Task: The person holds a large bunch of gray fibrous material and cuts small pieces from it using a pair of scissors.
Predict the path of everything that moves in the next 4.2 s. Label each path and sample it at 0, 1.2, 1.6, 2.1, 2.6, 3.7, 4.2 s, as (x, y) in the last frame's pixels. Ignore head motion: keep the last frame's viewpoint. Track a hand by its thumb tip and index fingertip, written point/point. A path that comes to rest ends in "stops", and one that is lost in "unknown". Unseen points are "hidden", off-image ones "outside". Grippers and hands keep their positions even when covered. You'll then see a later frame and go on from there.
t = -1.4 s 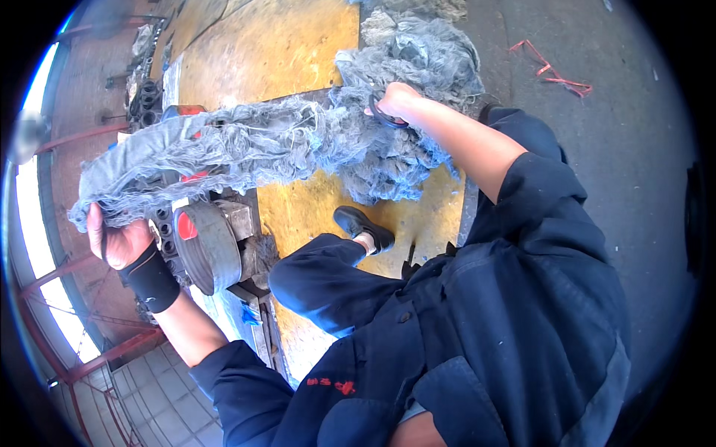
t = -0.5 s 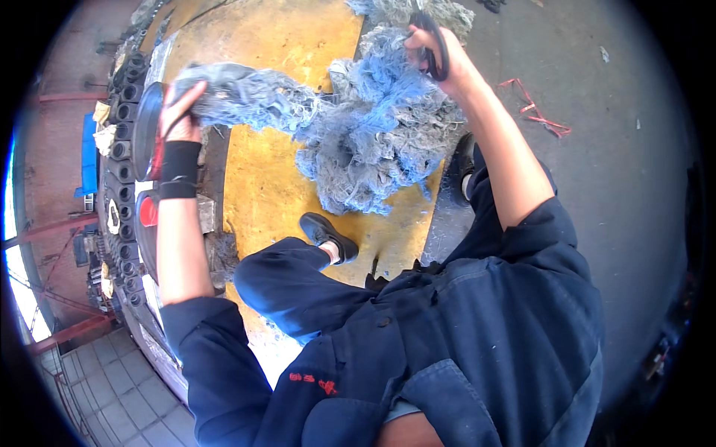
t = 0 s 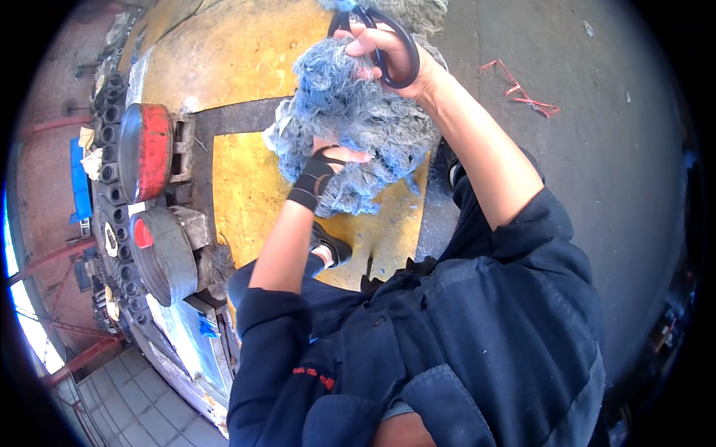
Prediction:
black-handled scissors: (375, 34) (323, 45) (270, 156) (334, 106) (362, 91) (360, 72) (311, 82)
large bunch of gray fibers: (347, 123) (309, 154) (331, 184) (337, 177) (337, 177) (347, 149) (333, 168)
small gray fiber clump: hidden (197, 114) (131, 119) (99, 241) (217, 313) hidden hidden
left hand: (366, 148)/(348, 117) (189, 133)/(200, 110) (109, 147)/(122, 128) (89, 253)/(91, 241) (214, 328)/(213, 327) (379, 194)/(370, 169) (278, 163)/(280, 161)
right hand: (350, 49)/(343, 37) (304, 66)/(313, 68) (281, 191)/(278, 180) (347, 124)/(356, 109) (348, 112)/(359, 97) (329, 61)/(337, 62) (315, 103)/(327, 97)

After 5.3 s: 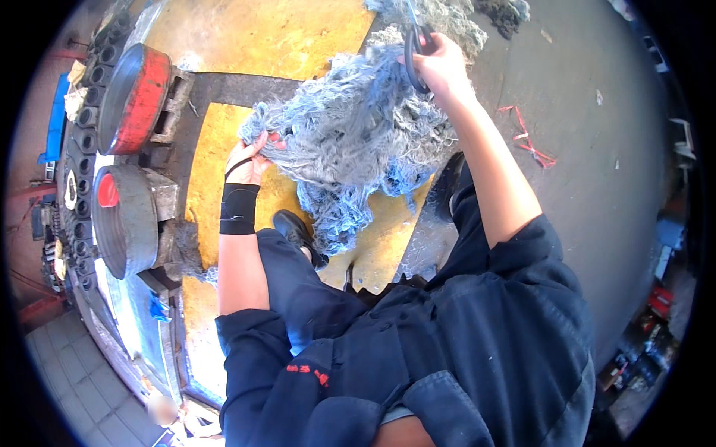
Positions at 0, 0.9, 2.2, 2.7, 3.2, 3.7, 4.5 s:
black-handled scissors: (416, 47) (332, 114) (421, 60) (469, 65) (518, 71) (360, 112) (379, 82)
large bunch of gray fibers: (347, 134) (333, 149) (335, 145) (343, 144) (335, 150) (305, 162) (341, 136)
left hand: (262, 133)/(263, 123) (288, 104)/(303, 96) (253, 145)/(250, 134) (245, 165)/(241, 151) (184, 180)/(194, 173) (209, 138)/(223, 128) (348, 140)/(307, 92)
right hand: (402, 56)/(413, 45) (320, 132)/(340, 126) (393, 70)/(404, 72) (442, 56)/(448, 58) (491, 54)/(496, 56) (332, 124)/(353, 113) (352, 94)/(360, 94)

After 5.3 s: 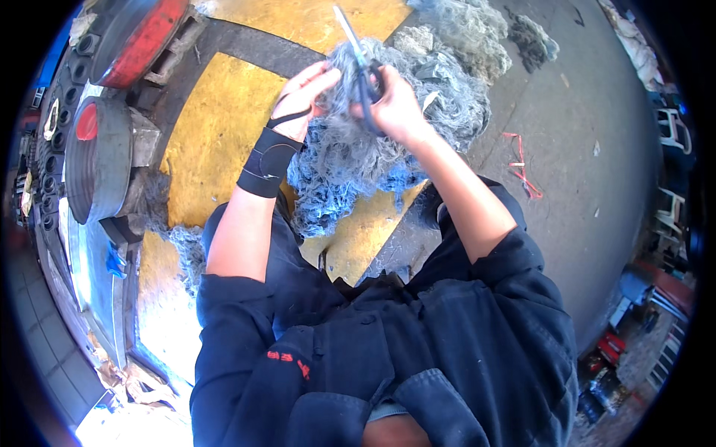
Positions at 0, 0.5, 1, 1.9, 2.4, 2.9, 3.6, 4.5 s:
black-handled scissors: (362, 74) (453, 65) (563, 114) (433, 69) (358, 102) (396, 82) (460, 84) (467, 97)
large bunch of gray fibers: (358, 129) (389, 115) (410, 127) (378, 132) (368, 148) (358, 163) (358, 163) (376, 136)
left hand: (332, 73)/(334, 64) (401, 162)/(382, 99) (310, 148)/(304, 139) (395, 158)/(402, 140) (342, 90)/(365, 96) (203, 108)/(199, 100) (139, 268)/(133, 275) (316, 162)/(306, 151)
right hand: (348, 107)/(373, 77) (440, 57)/(419, 50) (565, 82)/(559, 70) (405, 66)/(405, 65) (352, 138)/(366, 108) (401, 98)/(403, 88) (443, 59)/(440, 75) (452, 65)/(441, 80)

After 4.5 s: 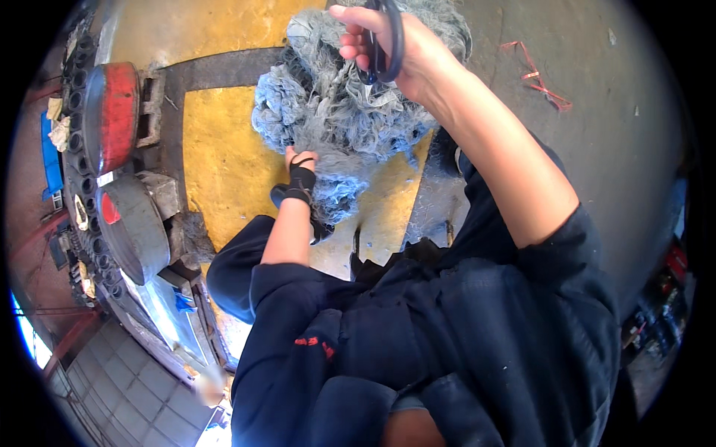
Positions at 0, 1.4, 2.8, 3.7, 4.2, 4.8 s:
black-handled scissors: (380, 36) (230, 137) (234, 109) outside outside outside
large bunch of gray fibers: (341, 112) (211, 232) (230, 214) (313, 128) (344, 118) (356, 140)
small gray fiber clump: hidden hidden hidden (172, 187) (191, 268) hidden
left hand: (308, 154)/(296, 146) (58, 192)/(61, 169) (130, 192)/(136, 166) (165, 188)/(169, 194) (172, 275)/(178, 275) (204, 221)/(199, 213)
right hand: (330, 15)/(339, 34) (217, 183)/(211, 166) (254, 128)/(256, 105) outside outside outside

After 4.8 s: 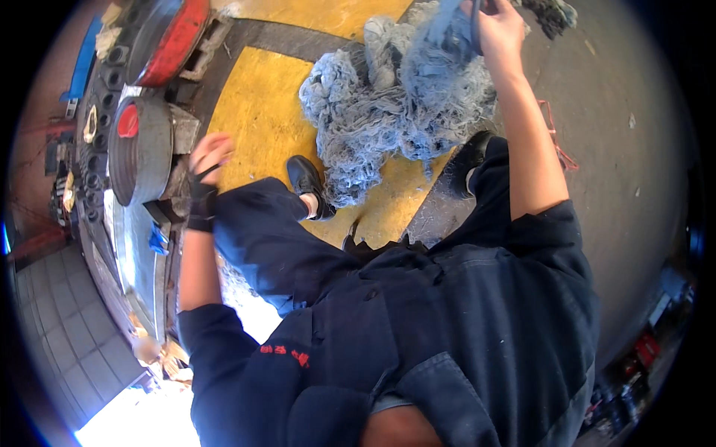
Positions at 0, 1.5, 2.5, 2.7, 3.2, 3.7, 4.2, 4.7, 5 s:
black-handled scissors: (477, 20) (411, 8) (397, 25) (402, 17) (452, 17) (412, 28) (387, 44) (416, 31) (370, 88)
large bunch of gray fibers: (414, 101) (412, 102) (364, 94) (349, 90) (377, 93) (379, 107) (390, 103) (367, 113) (350, 118)
left hand: (232, 146)/(229, 139) (353, 97)/(341, 89) (244, 28)/(251, 17) (210, 21)/(215, 11) (220, 70)/(223, 71) (293, 118)/(292, 104) (372, 103)/(377, 82) (338, 90)/(342, 89) (315, 78)/(324, 80)
right hand: (468, 4)/(478, 7) (416, 24)/(432, 22) (418, 33)/(420, 27) (418, 27)/(422, 25) (431, 32)/(441, 35) (406, 51)/(405, 36) (385, 72)/(383, 58) (416, 41)/(436, 39) (344, 83)/(373, 116)

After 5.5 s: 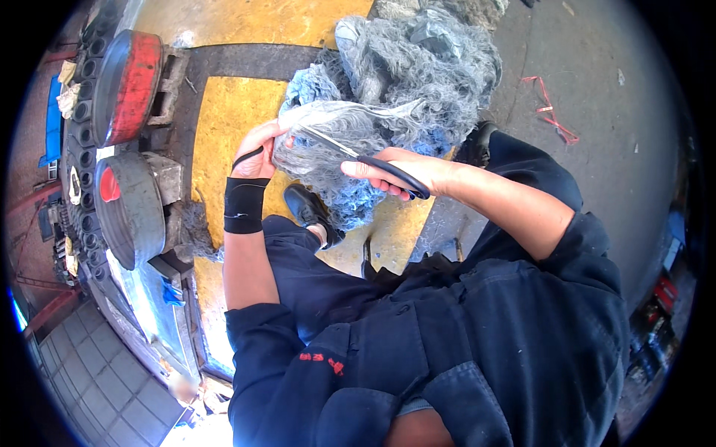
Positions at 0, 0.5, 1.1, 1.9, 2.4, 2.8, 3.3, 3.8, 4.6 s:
black-handled scissors: (369, 163) (363, 159) (350, 153) (354, 152) (334, 117) (393, 76) (425, 52) (487, 38) (563, 40)
large bunch of gray fibers: (341, 148) (341, 148) (342, 149) (345, 155) (353, 162) (362, 146) (386, 142) (396, 127) (400, 124)
long gray fiber strand: hidden hidden hidden hidden hidden hidden (255, 155) (203, 155) (159, 290)
left hand: (281, 126)/(294, 122) (290, 127)/(298, 124) (305, 129)/(313, 116) (315, 134)/(323, 128) (323, 138)/(332, 131) (285, 132)/(294, 127) (213, 120)/(215, 120) (129, 143)/(135, 142) (103, 316)/(98, 313)
right hand: (346, 168)/(389, 186) (340, 162)/(381, 181) (329, 149)/(365, 180) (334, 139)/(370, 173) (337, 151)/(341, 128) (370, 86)/(383, 84) (439, 66)/(444, 58) (475, 30)/(474, 32) (546, 25)/(549, 27)

